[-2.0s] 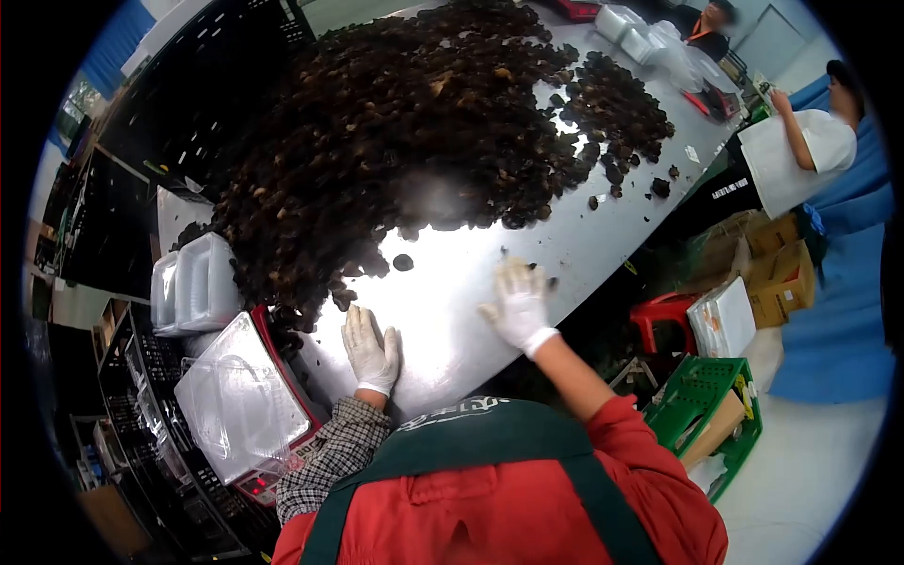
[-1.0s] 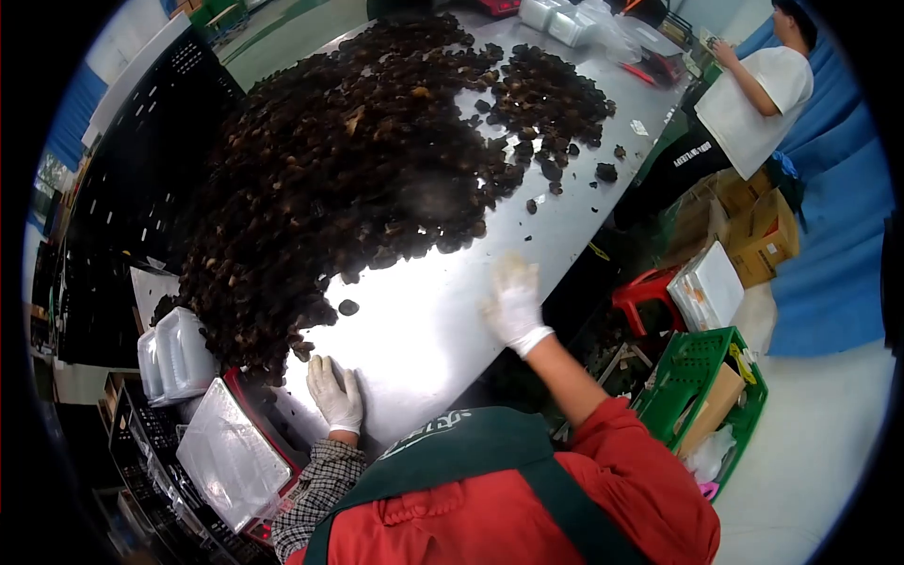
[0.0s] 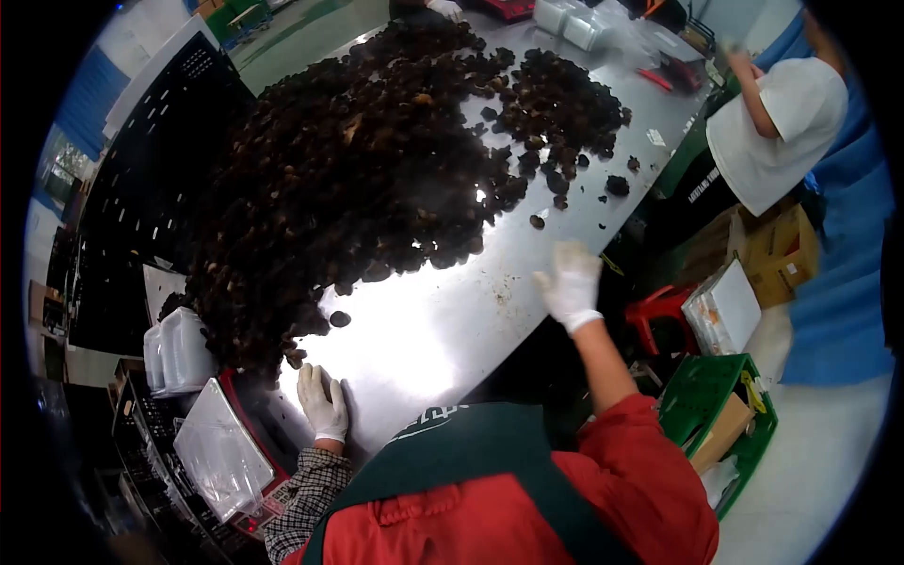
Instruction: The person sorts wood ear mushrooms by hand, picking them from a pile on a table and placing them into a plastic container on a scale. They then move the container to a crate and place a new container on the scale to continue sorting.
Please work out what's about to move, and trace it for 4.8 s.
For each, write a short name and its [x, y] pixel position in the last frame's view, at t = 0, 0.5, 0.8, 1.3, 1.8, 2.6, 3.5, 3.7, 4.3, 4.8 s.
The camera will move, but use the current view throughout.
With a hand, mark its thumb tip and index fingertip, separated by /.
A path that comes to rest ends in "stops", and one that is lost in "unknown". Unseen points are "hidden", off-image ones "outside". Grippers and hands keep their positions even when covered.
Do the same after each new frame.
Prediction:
bunch of wood ear mushrooms: hidden hidden [411, 225] [384, 299] [385, 325] stops
brown wood ear mushroom piece: hidden hidden hidden [441, 317] [492, 340] stops
small wood ear mushroom scrap: hidden hidden hidden hidden hidden [465, 184] [583, 250] hidden hidden hidden
right hand: [540, 276]/[561, 244] [582, 257]/[606, 235] [392, 227]/[395, 188] [372, 367]/[356, 341] [462, 215]/[455, 211] [453, 190]/[456, 189] [573, 233]/[576, 237] [510, 191]/[506, 190] [428, 163]/[430, 165] [589, 234]/[594, 235]

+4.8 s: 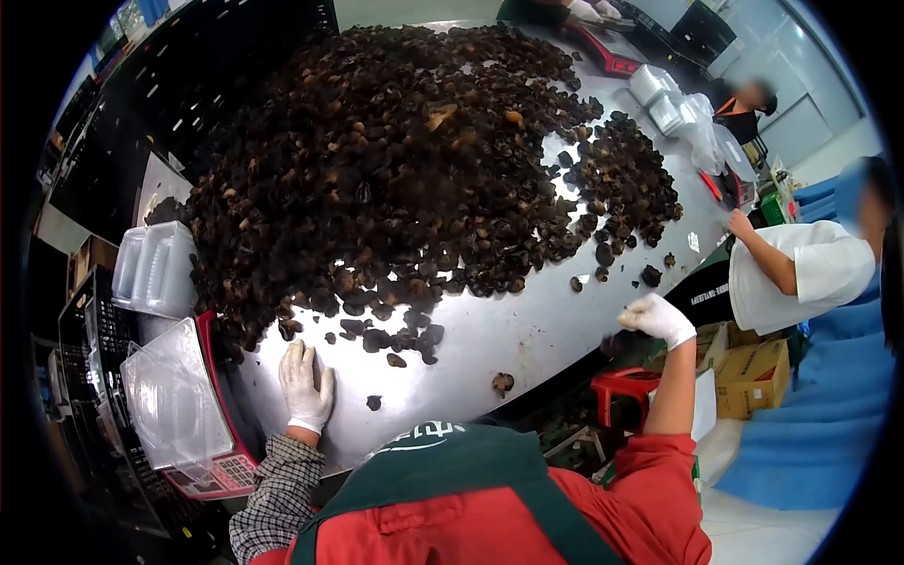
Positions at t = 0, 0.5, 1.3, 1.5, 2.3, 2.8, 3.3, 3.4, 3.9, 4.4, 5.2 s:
bunch of wood ear mushrooms: [394, 329] [394, 329] [394, 329] [394, 329] [394, 329] [394, 329] [394, 329] [394, 329] [409, 328] [424, 290] [414, 303]
right hand: [624, 319]/[626, 320] [460, 240]/[461, 232] [481, 257]/[473, 250] [475, 271]/[468, 264] [605, 352]/[607, 341] [472, 317]/[470, 307] [544, 317]/[541, 306] [607, 342]/[614, 319] [466, 364]/[470, 332] [399, 363]/[409, 318] [362, 380]/[358, 341]

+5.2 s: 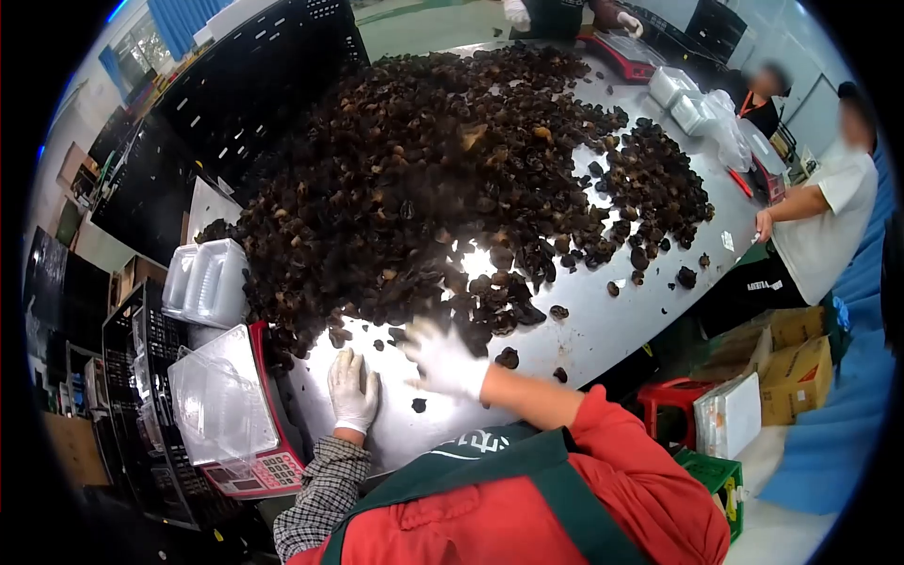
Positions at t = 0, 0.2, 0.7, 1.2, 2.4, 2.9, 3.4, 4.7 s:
bunch of wood ear mushrooms: [459, 314] [458, 341] [460, 351] [464, 338] [436, 350] [450, 357] [424, 362] [438, 359]
left hand: [372, 376]/[357, 357] [372, 376]/[357, 357] [371, 363]/[352, 343] [453, 355]/[435, 325] [354, 292]/[328, 264] [388, 346]/[375, 326] [371, 334]/[348, 312] [378, 365]/[348, 337]
right hand: [408, 382]/[405, 346] [431, 410]/[421, 391] [567, 347]/[580, 321] [493, 320]/[506, 280] [496, 287]/[490, 284] [593, 351]/[595, 333] [565, 347]/[560, 343] [531, 339]/[530, 319]

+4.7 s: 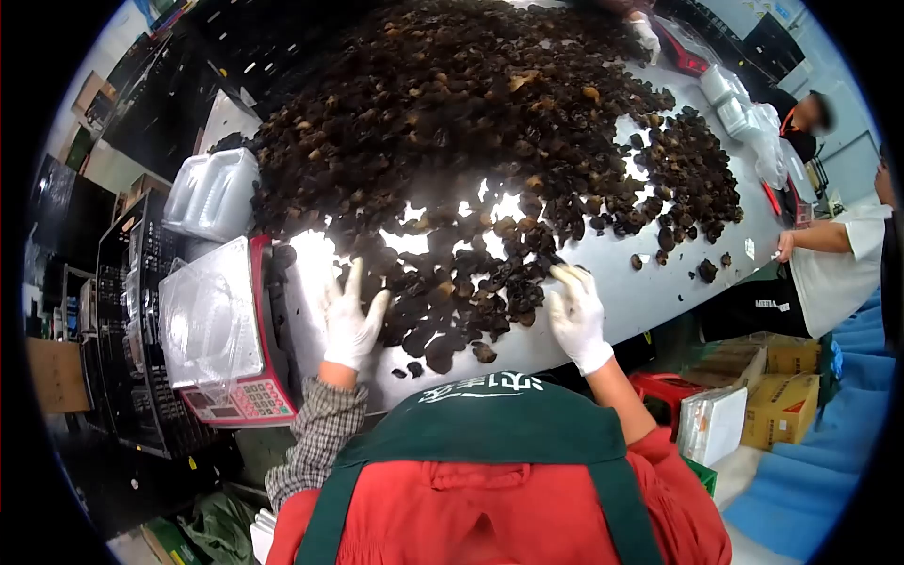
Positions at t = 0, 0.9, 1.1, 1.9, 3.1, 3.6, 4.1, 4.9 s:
bunch of wood ear mushrooms: [452, 297] [424, 315] [425, 306] [437, 316] stops
left hand: [384, 296]/[357, 260] [366, 355]/[341, 324] [345, 357]/[310, 335] [411, 315]/[404, 297] [307, 357]/[304, 347] [587, 362]/[602, 348] [370, 318]/[371, 311] [542, 398]/[577, 383]
right hand: [553, 292]/[557, 270] [465, 299]/[468, 290] [456, 270]/[449, 263] [506, 260]/[501, 255] [458, 276]/[453, 274] [621, 302]/[618, 295] [599, 331]/[598, 323] [663, 371]/[669, 367]

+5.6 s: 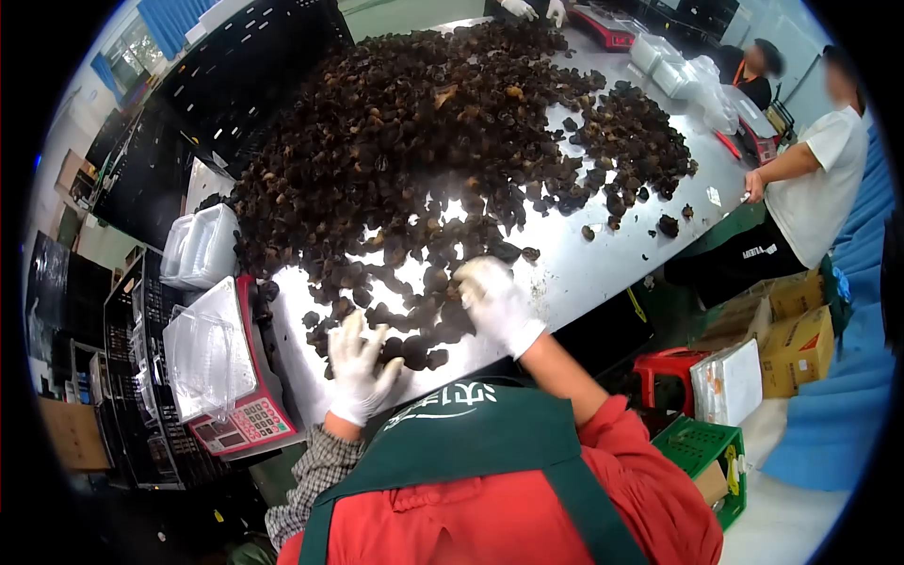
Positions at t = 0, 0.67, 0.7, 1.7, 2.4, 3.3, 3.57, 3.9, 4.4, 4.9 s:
bunch of wood ear mushrooms: [412, 304] [417, 306] [417, 306] [377, 320] [381, 325] [356, 299] [374, 319] [391, 318] [378, 318] [397, 316]
left hand: [395, 361]/[381, 326] [345, 358]/[307, 338] [346, 358]/[307, 338] [351, 361]/[309, 343] [343, 360]/[301, 343] [363, 379]/[315, 336] [365, 409]/[323, 363] [369, 403]/[325, 353] [349, 395]/[301, 355] [365, 352]/[339, 313]
right hand: [466, 285]/[462, 272] [592, 273]/[594, 264] [578, 272]/[579, 258] [410, 306]/[384, 290] [333, 309]/[324, 278] [352, 364]/[339, 332] [358, 390]/[343, 360] [433, 355]/[437, 321] [385, 310]/[387, 303] [572, 332]/[584, 310]

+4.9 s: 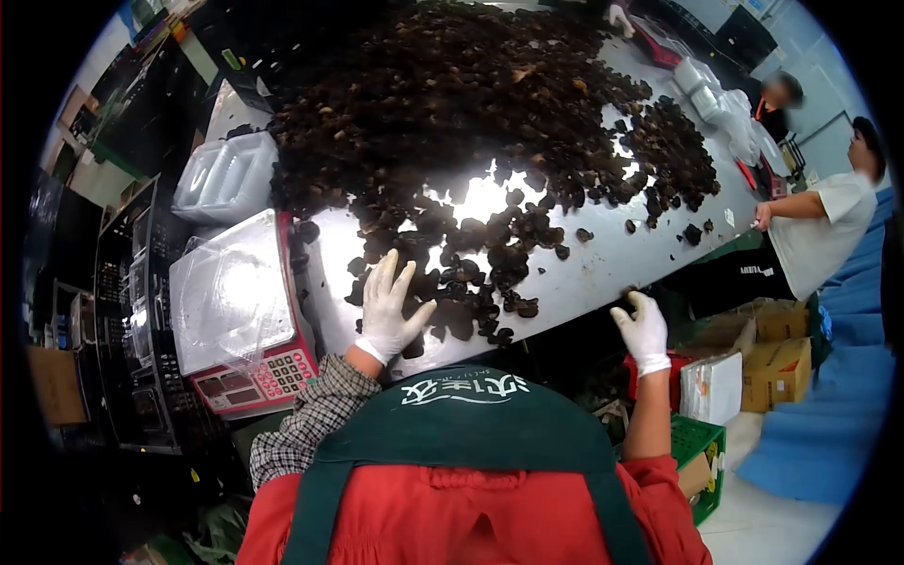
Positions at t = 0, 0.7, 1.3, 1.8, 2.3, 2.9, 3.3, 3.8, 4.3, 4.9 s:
dark wood ear mushroom clump: hidden hidden [515, 304] [542, 314] [522, 301] [522, 301] [510, 297] [495, 293] hidden hidden
left hand: [428, 306]/[411, 262] [399, 304]/[390, 275] [379, 312]/[374, 289] [406, 311]/[406, 287] [396, 313]/[394, 292] [380, 342]/[363, 313] [419, 357]/[393, 305] [413, 360]/[382, 309] [411, 344]/[373, 291] [411, 343]/[365, 287]
right hand: [619, 310]/[630, 293] [505, 300]/[500, 282] [516, 303]/[514, 294] [561, 305]/[545, 310] [574, 322]/[574, 315] [640, 321]/[638, 313] [528, 304]/[527, 298] [506, 284]/[507, 282] [510, 310]/[511, 294] [600, 305]/[612, 283]

